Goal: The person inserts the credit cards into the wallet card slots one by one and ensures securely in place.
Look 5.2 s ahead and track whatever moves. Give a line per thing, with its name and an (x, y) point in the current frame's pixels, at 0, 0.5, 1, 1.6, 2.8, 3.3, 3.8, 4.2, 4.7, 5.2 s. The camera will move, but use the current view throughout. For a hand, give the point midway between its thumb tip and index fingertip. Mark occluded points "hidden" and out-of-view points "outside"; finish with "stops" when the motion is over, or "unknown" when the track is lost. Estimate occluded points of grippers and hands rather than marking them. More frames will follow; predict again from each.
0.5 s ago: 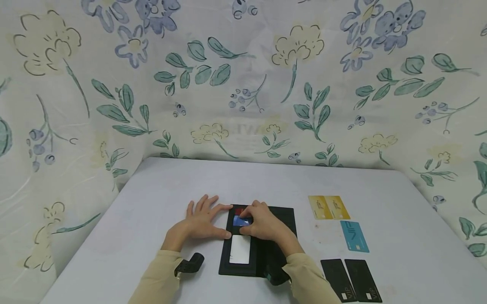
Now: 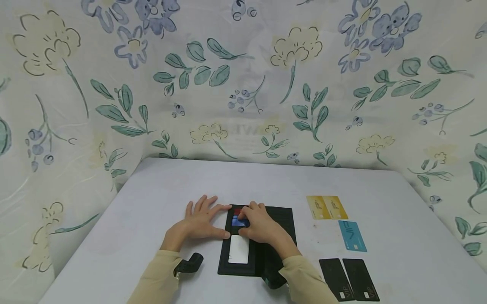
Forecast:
right hand: (227, 224) (227, 225) (228, 224) (228, 225) (274, 198) (298, 194) (306, 200) (305, 206) stops

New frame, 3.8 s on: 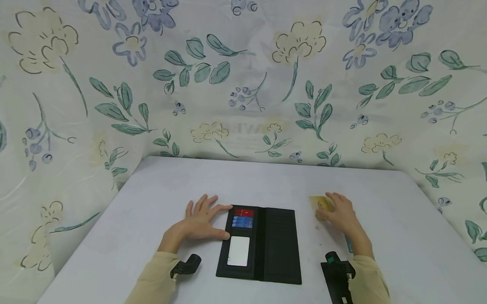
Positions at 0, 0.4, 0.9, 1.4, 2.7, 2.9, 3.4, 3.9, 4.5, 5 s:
gold card: (330, 204) (331, 206) (332, 209) (333, 210) (339, 215) (339, 215) (342, 217) (345, 220) stops
teal VIP card: (351, 242) (351, 242) (351, 242) (353, 246) (359, 246) (358, 246) (359, 248) (360, 251) (359, 254) (359, 256)
right hand: (308, 201) (307, 206) (307, 207) (310, 208) (320, 213) (320, 213) (323, 215) (327, 217) stops

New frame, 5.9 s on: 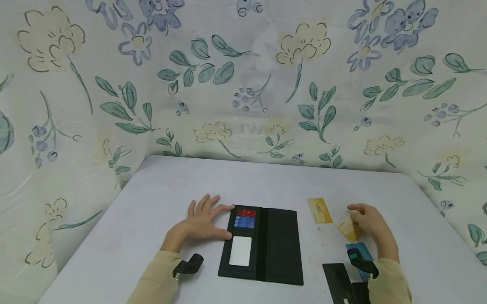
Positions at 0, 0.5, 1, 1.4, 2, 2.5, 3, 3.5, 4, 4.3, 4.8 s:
gold card: (351, 227) (350, 221) (345, 213) (331, 209) (316, 206) (306, 203) (293, 203) (288, 203) (284, 204) stops
right hand: (337, 209) (339, 200) (332, 195) (316, 192) (300, 190) (290, 187) (276, 187) (269, 188) (264, 190) stops

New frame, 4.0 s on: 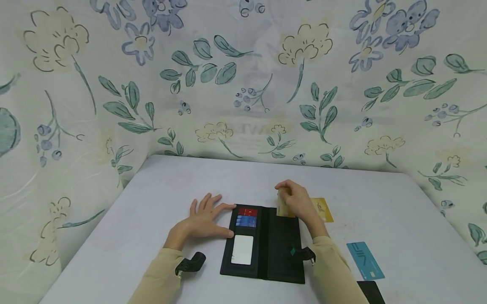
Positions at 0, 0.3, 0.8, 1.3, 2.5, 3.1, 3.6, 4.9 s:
gold card: (285, 203) (283, 204) (283, 205) (285, 210) (284, 206) (283, 209) (282, 212) (281, 215)
right hand: (265, 189) (263, 189) (263, 190) (264, 194) (266, 190) (264, 197) (263, 201) (263, 217)

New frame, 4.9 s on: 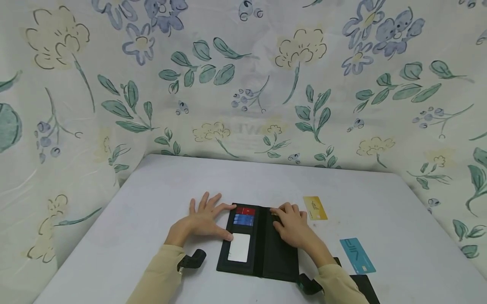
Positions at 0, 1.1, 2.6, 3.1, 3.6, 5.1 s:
black wallet: (259, 241) (261, 234) stops
right hand: (260, 215) (259, 215) (290, 206) (299, 206) (304, 207) (307, 210)

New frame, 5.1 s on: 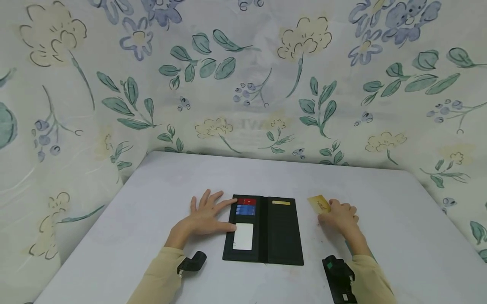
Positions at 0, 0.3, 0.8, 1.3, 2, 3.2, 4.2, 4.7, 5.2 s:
gold card: (320, 205) (322, 206) (321, 208) (319, 208) (320, 197) (290, 190) (285, 193) stops
right hand: (312, 208) (314, 208) (313, 208) (311, 203) (312, 193) (283, 183) (276, 186) stops

